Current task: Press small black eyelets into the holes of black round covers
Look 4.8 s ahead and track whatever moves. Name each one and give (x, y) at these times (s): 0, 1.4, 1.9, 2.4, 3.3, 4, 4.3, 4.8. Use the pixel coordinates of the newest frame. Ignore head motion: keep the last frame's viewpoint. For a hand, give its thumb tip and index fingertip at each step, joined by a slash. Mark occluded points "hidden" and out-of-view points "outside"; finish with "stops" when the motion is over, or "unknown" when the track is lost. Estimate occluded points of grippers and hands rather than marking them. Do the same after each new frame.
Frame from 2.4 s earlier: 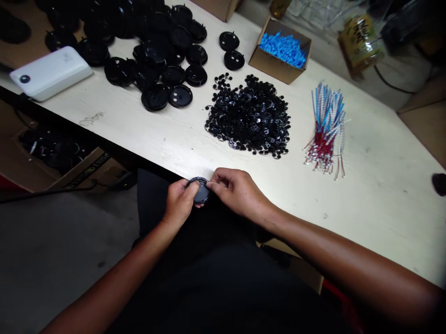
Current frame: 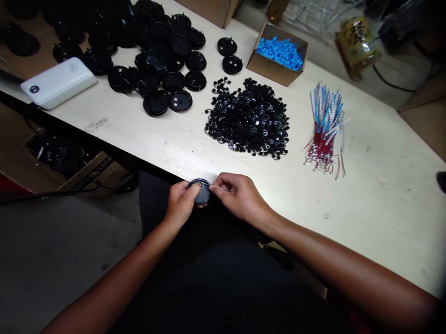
black round cover: (200, 191) (209, 188) (223, 194) (225, 196) (227, 196) (227, 196) (230, 195) (236, 191)
thin metal pick tool: (218, 186) (283, 165) (253, 181) (246, 178) (246, 176) (245, 177) (245, 175) (250, 166)
left hand: (201, 182)/(203, 191) (211, 183)/(211, 185) (225, 189)/(224, 189) (226, 192)/(229, 189) (229, 190)/(229, 192) (230, 187)/(227, 190) (232, 186)/(230, 191) (238, 181)/(235, 190)
right hand: (212, 187)/(216, 193) (278, 168)/(277, 168) (247, 190)/(244, 182) (236, 191)/(237, 193) (235, 189)/(241, 195) (234, 190)/(241, 193) (234, 186)/(240, 192) (238, 179)/(243, 184)

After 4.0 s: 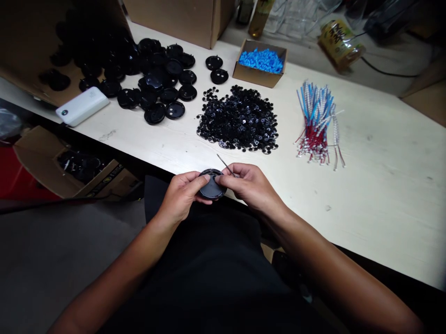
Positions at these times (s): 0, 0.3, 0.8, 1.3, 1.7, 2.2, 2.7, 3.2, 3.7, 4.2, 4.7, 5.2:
black round cover: (212, 185) (214, 184) (219, 179) (224, 160) (227, 149) (230, 145) (232, 147) (232, 147) (193, 169) (176, 177) stops
thin metal pick tool: (226, 166) (225, 164) (230, 156) (241, 144) (244, 129) (247, 126) (243, 126) (246, 123) (217, 159) (193, 168) (190, 167) (187, 168)
left hand: (213, 175)/(214, 181) (214, 174)/(216, 181) (220, 170)/(219, 179) (225, 152)/(222, 158) (228, 143)/(227, 146) (233, 134)/(231, 140) (238, 136)/(236, 143) (233, 137)/(232, 144) (196, 160)/(195, 167) (176, 167)/(180, 176) (173, 168)/(177, 176) (173, 167)/(176, 176)
right hand: (217, 178)/(225, 182) (216, 174)/(224, 180) (220, 168)/(225, 173) (229, 151)/(227, 155) (232, 141)/(232, 144) (234, 134)/(235, 140) (232, 137)/(232, 141) (236, 134)/(234, 139) (217, 158)/(209, 157) (187, 169)/(184, 173) (183, 167)/(186, 173) (180, 168)/(184, 174)

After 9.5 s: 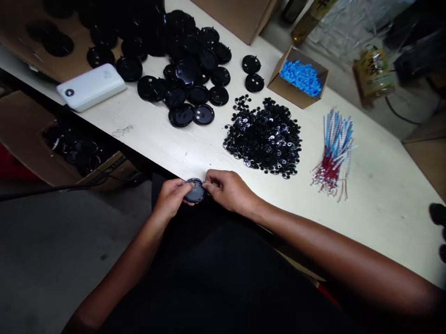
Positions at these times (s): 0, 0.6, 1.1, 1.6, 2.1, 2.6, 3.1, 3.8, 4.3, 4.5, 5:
black round cover: (194, 190) (198, 197) (223, 202) (232, 213) (246, 225) (252, 233) (259, 240) (286, 261) (317, 269) (326, 270) (351, 282)
thin metal pick tool: (212, 184) (213, 182) (233, 186) (244, 198) (255, 207) (266, 212) (273, 220) (305, 244) (336, 252) (346, 254) (374, 264)
left hand: (195, 183)/(193, 190) (197, 189)/(196, 194) (223, 194)/(223, 195) (233, 202)/(229, 204) (246, 216)/(240, 220) (251, 224)/(244, 226) (261, 230)/(252, 233) (284, 248)/(278, 255) (317, 260)/(306, 265) (325, 259)/(315, 266) (357, 274)/(342, 276)
right hand: (205, 185)/(208, 189) (211, 187)/(215, 188) (226, 197)/(237, 201) (238, 211)/(243, 211) (251, 225)/(255, 221) (261, 234)/(263, 231) (269, 241)/(270, 237) (302, 267)/(296, 257) (331, 272)/(324, 266) (340, 273)/(331, 266) (368, 285)/(351, 273)

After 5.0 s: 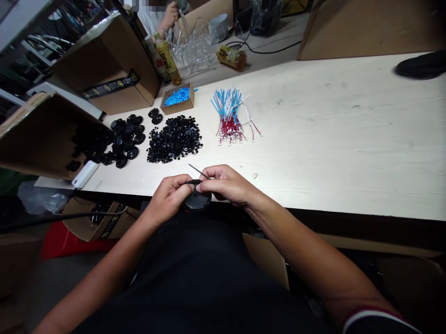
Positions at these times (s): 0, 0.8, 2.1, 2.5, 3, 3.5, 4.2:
black round cover: (197, 195) (165, 205) (141, 199) (140, 203) (134, 217) (140, 213) (172, 192)
thin metal pick tool: (199, 172) (166, 183) (141, 182) (141, 185) (132, 198) (139, 195) (183, 176)
left hand: (196, 186)/(196, 195) (166, 197)/(166, 204) (142, 193)/(143, 200) (142, 197)/(142, 203) (136, 210)/(138, 216) (140, 205)/(142, 213) (171, 192)/(176, 193)
right hand: (194, 188)/(203, 189) (162, 201)/(172, 199) (135, 195)/(146, 194) (136, 200)/(148, 198) (126, 216)/(141, 212) (132, 211)/(150, 208) (176, 185)/(187, 188)

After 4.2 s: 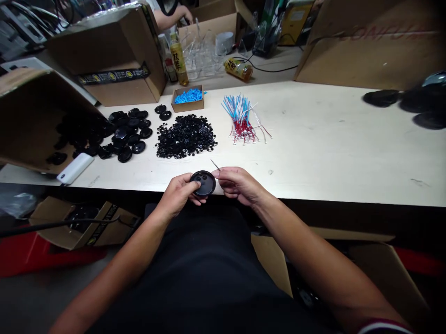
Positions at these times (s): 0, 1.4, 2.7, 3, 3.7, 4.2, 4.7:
black round cover: (203, 184) (206, 158) (191, 160) (195, 165) (198, 168) (198, 168) (191, 169)
thin metal pick tool: (217, 167) (228, 153) (206, 122) (221, 124) (238, 131) (229, 130) (205, 128)
left hand: (204, 183)/(205, 185) (209, 157)/(209, 160) (190, 156)/(195, 162) (193, 161)/(197, 167) (196, 165)/(199, 172) (196, 165)/(200, 171) (189, 166)/(192, 173)
right hand: (213, 175)/(218, 180) (217, 157)/(220, 151) (198, 124)/(203, 126) (217, 131)/(220, 130) (236, 133)/(235, 132) (230, 133)/(232, 127) (202, 129)/(203, 127)

